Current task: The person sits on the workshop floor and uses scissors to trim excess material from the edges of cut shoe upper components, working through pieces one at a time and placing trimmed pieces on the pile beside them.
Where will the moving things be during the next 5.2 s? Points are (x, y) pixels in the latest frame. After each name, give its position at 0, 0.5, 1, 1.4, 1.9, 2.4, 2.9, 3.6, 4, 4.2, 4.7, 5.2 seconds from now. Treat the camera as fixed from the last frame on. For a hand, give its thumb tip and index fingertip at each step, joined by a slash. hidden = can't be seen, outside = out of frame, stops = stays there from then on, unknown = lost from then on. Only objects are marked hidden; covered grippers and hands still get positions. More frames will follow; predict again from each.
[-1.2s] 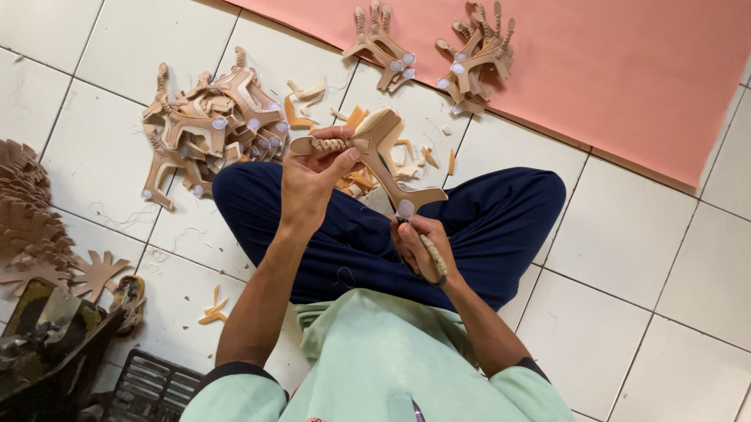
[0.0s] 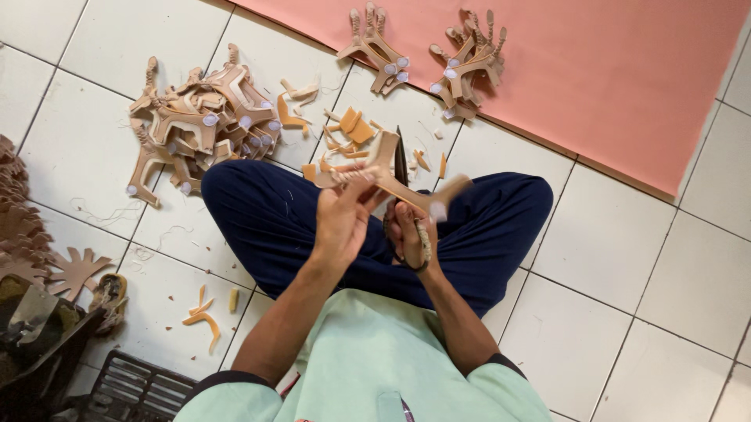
scissors with wrapped handle: (405, 205) (399, 212) (411, 213) (398, 234) (394, 232) (396, 234) (434, 202) (456, 203) (486, 170) (486, 146) (482, 147) (489, 118)
tan Y-shaped sandal upper: (385, 176) (340, 164) (334, 143) (351, 165) (353, 170) (362, 188) (362, 181) (469, 49) (462, 67) stops
left hand: (363, 176)/(359, 167) (337, 156)/(341, 152) (339, 162)/(333, 147) (346, 177)/(340, 160) (348, 173)/(347, 159) (356, 186)/(356, 158) (361, 207)/(362, 206) (480, 50)/(462, 18) (465, 84)/(464, 77) (489, 70)/(496, 62) (490, 69)/(490, 65) (462, 73)/(464, 75)
right hand: (401, 205)/(388, 219) (394, 217)/(386, 221) (403, 218)/(395, 227) (397, 245)/(389, 246) (391, 244)/(386, 248) (390, 236)/(388, 247) (423, 203)/(418, 214) (446, 200)/(436, 210) (470, 165)/(464, 172) (477, 136)/(469, 146) (479, 136)/(466, 147) (472, 110)/(480, 109)

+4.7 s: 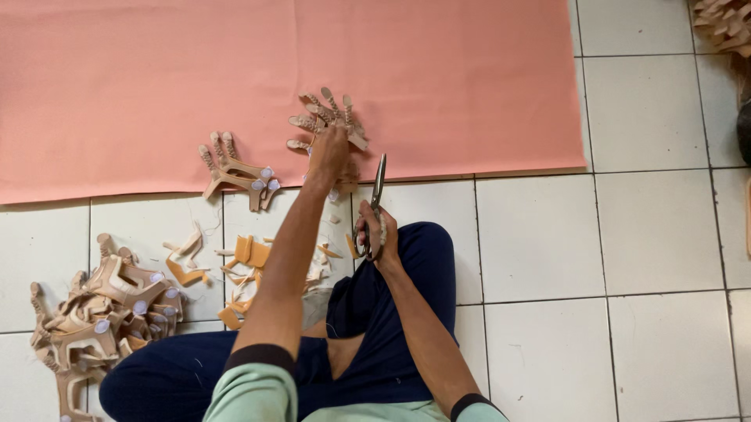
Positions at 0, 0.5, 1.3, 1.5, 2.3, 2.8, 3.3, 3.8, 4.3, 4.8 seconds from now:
scissors with wrapped handle: (374, 209) (362, 186) (334, 269) (332, 281) (358, 286) (353, 285) (326, 336) (329, 317) (340, 308) (349, 277)
tan Y-shaped sandal upper: hidden (328, 181) (276, 273) (276, 272) (295, 289) (279, 291) (260, 316) (259, 326) (266, 313) (265, 278)
left hand: (348, 132)/(347, 127) (305, 170)/(311, 169) (174, 232)/(202, 209) (248, 277)/(240, 261) (285, 313)/(277, 299) (273, 308)/(279, 299) (251, 326)/(258, 317) (247, 334)/(245, 329) (247, 333)/(249, 326) (173, 315)/(149, 313)
right hand: (364, 202)/(360, 214) (341, 188)/(350, 181) (304, 279)/(318, 267) (302, 284)/(318, 270) (313, 303)/(333, 291) (317, 299)/(330, 281) (343, 348)/(336, 357) (328, 334)/(334, 308) (331, 327)/(340, 300) (314, 301)/(328, 281)

